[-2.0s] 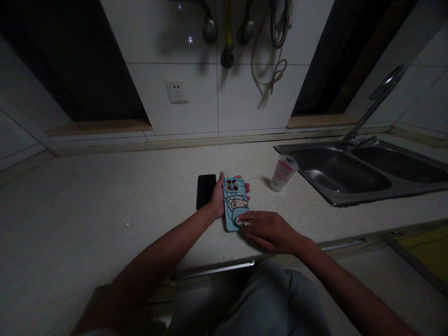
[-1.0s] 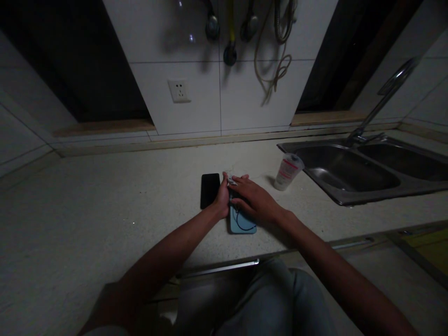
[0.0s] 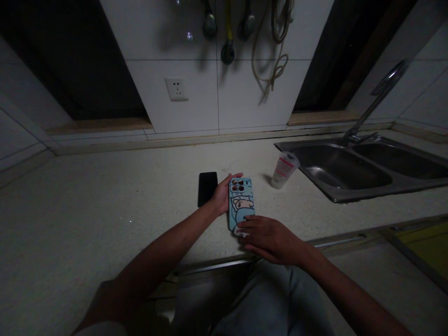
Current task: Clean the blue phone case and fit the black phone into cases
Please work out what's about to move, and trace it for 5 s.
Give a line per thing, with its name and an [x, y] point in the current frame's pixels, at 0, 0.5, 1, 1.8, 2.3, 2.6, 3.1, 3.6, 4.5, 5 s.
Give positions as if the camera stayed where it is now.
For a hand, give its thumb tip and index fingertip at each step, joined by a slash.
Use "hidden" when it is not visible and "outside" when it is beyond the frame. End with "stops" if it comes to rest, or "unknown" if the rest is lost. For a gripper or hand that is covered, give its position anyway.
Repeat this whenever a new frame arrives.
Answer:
blue cartoon phone case: [242, 204] [244, 204] [241, 202] [244, 203] [246, 202] [248, 201] [240, 193] [261, 185] [257, 198] [257, 198]
small white wipe: [239, 231] [251, 186] [254, 197] [233, 188] [242, 227] [257, 223] hidden hidden [266, 178] [239, 186]
left hand: [232, 176]/[242, 174] [233, 176]/[244, 175] [230, 176]/[240, 175] [236, 179]/[242, 179] [235, 178]/[247, 179] [232, 178]/[244, 178] [230, 174]/[239, 175] [240, 178]/[243, 177] [223, 187]/[210, 178] [228, 175]/[216, 174]
right hand: [248, 247]/[238, 242] [254, 203]/[247, 190] [254, 220]/[250, 199] [233, 204]/[226, 195] [243, 239]/[244, 243] [259, 231]/[257, 231] [246, 213]/[247, 196] [271, 186]/[271, 186] [259, 180]/[265, 181] [236, 181]/[237, 170]

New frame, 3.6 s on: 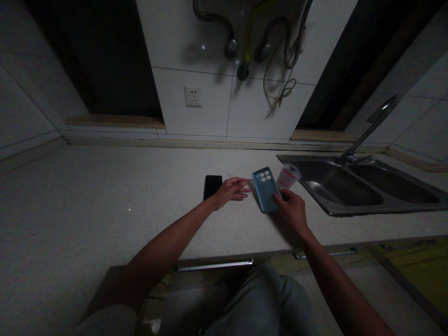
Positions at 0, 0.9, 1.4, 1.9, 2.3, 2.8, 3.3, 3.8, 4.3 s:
blue cartoon phone case: [267, 189] [265, 199] stops
black phone with white back: [212, 188] [216, 193] [220, 188] [231, 189] [233, 188] [236, 193] [238, 196] [238, 189] [238, 193]
small white wipe: hidden [269, 185] [243, 190] [247, 200] [254, 202] [250, 182] [240, 174] [228, 196] [238, 175]
left hand: [246, 183]/[248, 182] [228, 190]/[216, 181] [234, 179]/[222, 177] [229, 170]/[234, 178] [218, 171]/[238, 174] [226, 171]/[245, 179] [231, 172]/[249, 177] [222, 171]/[245, 178] [228, 172]/[247, 177]
right hand: [274, 193]/[272, 193] [263, 186]/[268, 188] [241, 185]/[243, 176] [241, 186]/[239, 189] [243, 187]/[241, 191] [251, 182]/[252, 171] [238, 192]/[234, 176] [236, 212]/[225, 197] [248, 190]/[235, 179]

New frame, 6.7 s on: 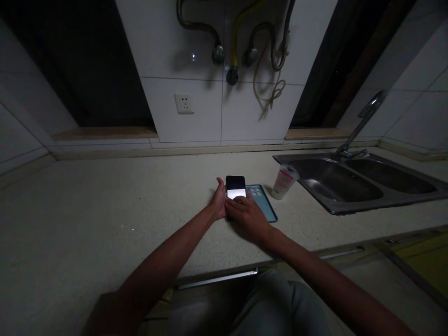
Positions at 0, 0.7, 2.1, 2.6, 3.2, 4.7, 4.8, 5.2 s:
black phone with white back: [237, 195] [237, 198] [236, 197] [237, 198] [237, 203] [234, 200] [233, 201] [228, 206]
small white wipe: [228, 200] [245, 196] [234, 210] [245, 179] [226, 181] [236, 180] [236, 176] [234, 175]
left hand: [219, 178]/[245, 186] [226, 179]/[247, 186] [225, 179]/[245, 184] [228, 179]/[244, 184] [222, 176]/[243, 180] [234, 180]/[240, 192] unknown
right hand: [231, 214]/[222, 206] [251, 205]/[242, 203] [238, 220]/[233, 218] [250, 187]/[242, 183] [230, 181]/[223, 181] [241, 189]/[234, 184] [241, 183]/[235, 178] [238, 178]/[232, 175]

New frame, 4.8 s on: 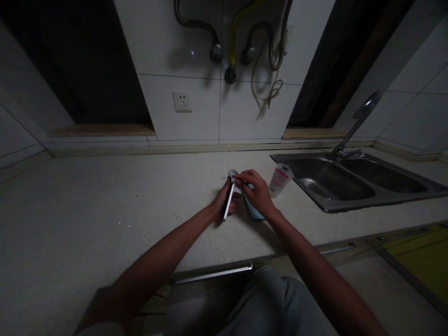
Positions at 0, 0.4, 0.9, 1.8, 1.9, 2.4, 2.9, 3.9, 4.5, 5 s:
small white wipe: [232, 175] [230, 173] [239, 180] [223, 189] [226, 194] [225, 177] [231, 214] [235, 201] [234, 199] [234, 185]
right hand: [237, 181]/[231, 177] [234, 177]/[229, 174] [242, 185]/[237, 183] [224, 199]/[218, 198] [230, 202]/[223, 201] [229, 185]/[222, 185] [235, 221]/[230, 220] [237, 211]/[229, 212] [238, 203]/[232, 199] [235, 184]/[238, 189]

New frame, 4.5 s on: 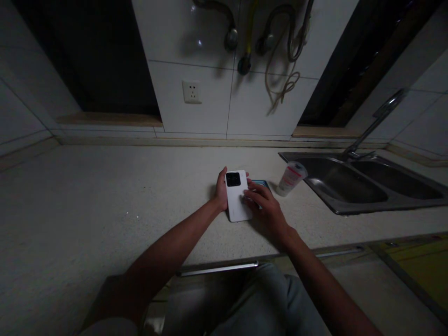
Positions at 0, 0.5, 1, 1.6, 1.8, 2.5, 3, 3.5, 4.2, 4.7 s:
small white wipe: [244, 195] [244, 181] [232, 214] [226, 208] [228, 214] [242, 193] [238, 175] [244, 196] [229, 209] [244, 205]
left hand: [226, 168]/[248, 173] [225, 168]/[246, 171] [224, 168]/[243, 171] [223, 171]/[243, 173] [223, 171]/[242, 173] [226, 172]/[243, 172] [223, 171]/[236, 176] [224, 171]/[243, 172] [217, 174]/[230, 169] [217, 173]/[229, 168]
right hand: [247, 200]/[242, 195] [245, 180]/[247, 185] [235, 209]/[233, 211] [229, 210]/[225, 210] [232, 219]/[227, 219] [246, 196]/[241, 194] [241, 174]/[237, 174] [249, 201]/[243, 200] [231, 212]/[228, 212] [247, 209]/[241, 206]

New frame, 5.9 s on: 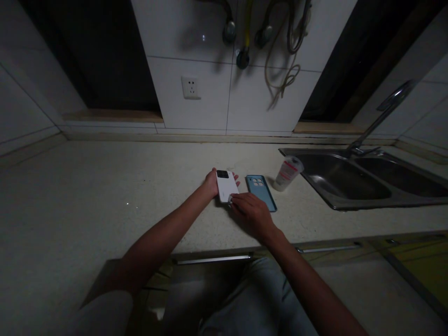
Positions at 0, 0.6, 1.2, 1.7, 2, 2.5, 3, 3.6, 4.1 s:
black phone with white back: [227, 187] [229, 189] [228, 189] [240, 181] [238, 179] [238, 180] [240, 186] [237, 179] [238, 183]
small white wipe: [231, 199] [232, 200] [229, 199] [254, 190] [253, 194] [253, 188] [253, 182] [227, 186] [269, 182]
left hand: [215, 169]/[232, 172] [218, 170]/[230, 172] [216, 170]/[230, 171] [220, 165]/[230, 170] [221, 165]/[234, 166] [220, 165]/[242, 168] [229, 166]/[248, 170] [224, 164]/[243, 168] [234, 169]/[247, 173]
right hand: [232, 205]/[228, 203] [233, 205]/[228, 203] [231, 209]/[226, 199] [250, 192]/[252, 183] [249, 193]/[249, 186] [252, 189]/[246, 187] [259, 172]/[256, 168] [234, 203]/[224, 200] [276, 194]/[268, 182]

